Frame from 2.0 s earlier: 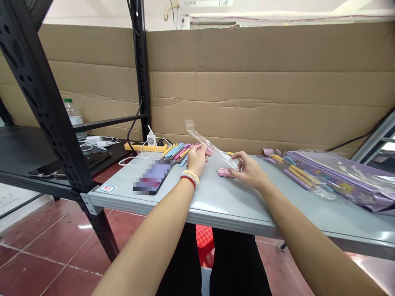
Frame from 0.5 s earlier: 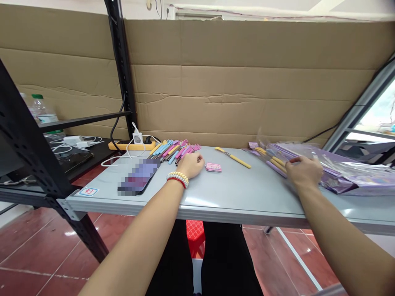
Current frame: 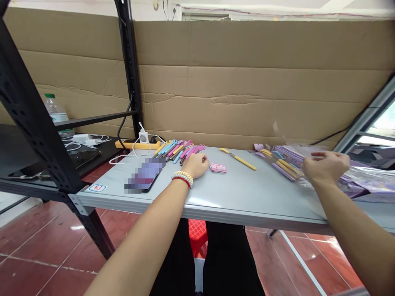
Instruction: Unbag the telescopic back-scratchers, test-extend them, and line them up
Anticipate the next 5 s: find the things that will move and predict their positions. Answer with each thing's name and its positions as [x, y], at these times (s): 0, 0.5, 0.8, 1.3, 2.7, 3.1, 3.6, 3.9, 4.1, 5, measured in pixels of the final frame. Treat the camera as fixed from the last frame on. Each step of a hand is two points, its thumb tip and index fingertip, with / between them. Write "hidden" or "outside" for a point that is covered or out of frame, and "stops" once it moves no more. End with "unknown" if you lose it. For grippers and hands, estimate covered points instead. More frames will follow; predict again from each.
clear plastic sleeve: [305, 161] [329, 166] [344, 169] hidden hidden hidden hidden hidden hidden hidden
left hand: [206, 161]/[207, 163] [206, 161]/[208, 163] [206, 161]/[207, 163] [209, 167]/[209, 165] [212, 174]/[214, 163] [207, 171]/[211, 165] [207, 171]/[212, 165] [211, 171]/[213, 167] [210, 171]/[213, 168] [205, 171]/[214, 164]

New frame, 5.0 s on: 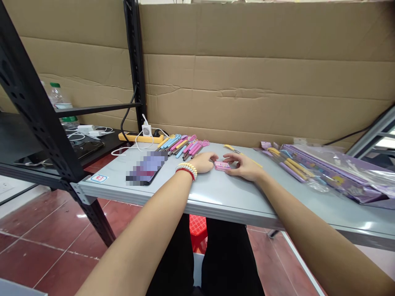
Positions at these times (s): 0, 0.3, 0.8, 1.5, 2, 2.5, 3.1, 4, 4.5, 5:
yellow telescopic back-scratcher: [239, 153] [239, 153] [239, 153] [245, 145] [266, 141] [240, 146] [229, 149] [223, 153] [228, 150] [236, 147]
left hand: [208, 166]/[218, 160] [209, 166]/[218, 160] [211, 166]/[216, 159] [206, 149]/[208, 151] [229, 158]/[227, 157] [212, 148]/[212, 149] [213, 152]/[220, 151] [226, 154]/[223, 155] [218, 149]/[213, 148] [208, 146]/[205, 146]
right hand: [226, 171]/[222, 158] [225, 171]/[222, 158] [230, 164]/[228, 156] [250, 155]/[251, 159] [233, 156]/[234, 159] [253, 144]/[254, 145] [243, 148]/[242, 148] [227, 155]/[230, 159] [250, 155]/[255, 157] [283, 153]/[295, 149]

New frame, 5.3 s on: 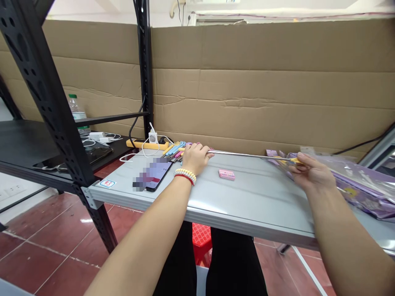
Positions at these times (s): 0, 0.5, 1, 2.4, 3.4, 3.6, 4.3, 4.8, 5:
yellow telescopic back-scratcher: [244, 155] [238, 158] [226, 158] [226, 162] [237, 156] [250, 159] [233, 154] [218, 158] [220, 156]
left hand: [213, 154]/[208, 153] [218, 160]/[210, 160] [218, 159]/[210, 160] [215, 163]/[208, 165] [194, 155]/[193, 156] [178, 147]/[179, 148] [148, 145]/[143, 147] [133, 148]/[127, 151] [158, 154]/[150, 153]
right hand: [292, 158]/[305, 159] [284, 153]/[283, 155] [258, 149]/[260, 152] [257, 159]/[264, 164] [298, 150]/[306, 163] [338, 169]/[342, 173] [324, 158]/[325, 163] [313, 163]/[309, 162] [297, 159]/[294, 158]

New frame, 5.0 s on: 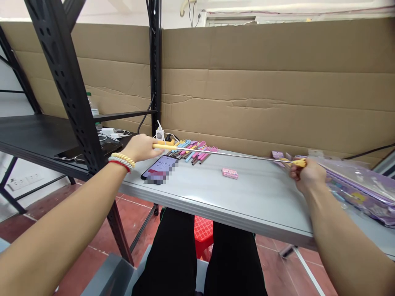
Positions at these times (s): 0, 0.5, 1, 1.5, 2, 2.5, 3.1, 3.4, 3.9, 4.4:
yellow telescopic back-scratcher: [223, 154] [242, 160] [220, 143] [206, 151] [207, 153] [220, 150] stops
left hand: [165, 151]/[157, 149] [227, 160]/[214, 163] [211, 151]/[212, 151] [203, 154]/[199, 153] [204, 158]/[200, 154] [218, 163]/[215, 157] [227, 176]/[227, 166] [227, 176]/[227, 166] [226, 177]/[231, 169] [230, 169]/[231, 166]

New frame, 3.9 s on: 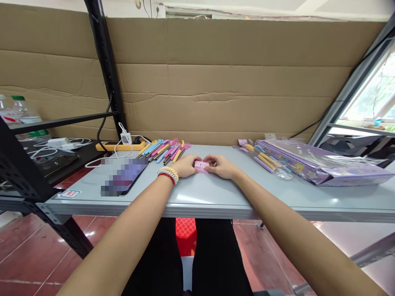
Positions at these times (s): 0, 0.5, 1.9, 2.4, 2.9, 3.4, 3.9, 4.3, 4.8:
purple telescopic back-scratcher: [259, 160] [259, 160] [259, 160] [256, 158] [254, 155] [229, 140] [201, 152] [196, 147] [189, 143]
clear plastic sleeve with purple header: hidden hidden hidden hidden [249, 152] [220, 134] [194, 151] [183, 145] [180, 143]
left hand: [198, 171]/[202, 163] [200, 163]/[201, 160] [194, 156]/[195, 155] [190, 155]/[192, 157] [191, 158]/[194, 161] [188, 155]/[191, 156] [186, 150]/[186, 152] [196, 144]/[195, 152] [188, 138]/[188, 141]
right hand: [205, 169]/[202, 163] [206, 166]/[205, 162] [216, 154]/[213, 156] [250, 160]/[254, 156] [250, 160]/[256, 158] [230, 144]/[234, 144] [211, 154]/[211, 156] [210, 147]/[209, 153] [216, 144]/[216, 144]

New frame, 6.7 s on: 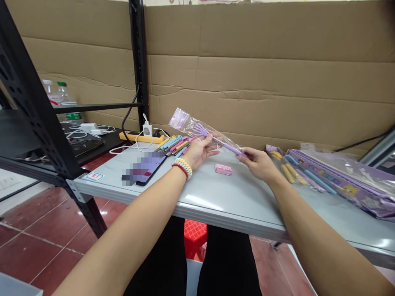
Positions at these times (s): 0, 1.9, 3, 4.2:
purple telescopic back-scratcher: [220, 142] hidden [237, 149] [227, 153]
clear plastic sleeve with purple header: [202, 132] [215, 140] [195, 144] hidden
left hand: [214, 134]/[217, 136] [213, 141]/[210, 138] [186, 135]/[182, 133] [214, 143]/[207, 147]

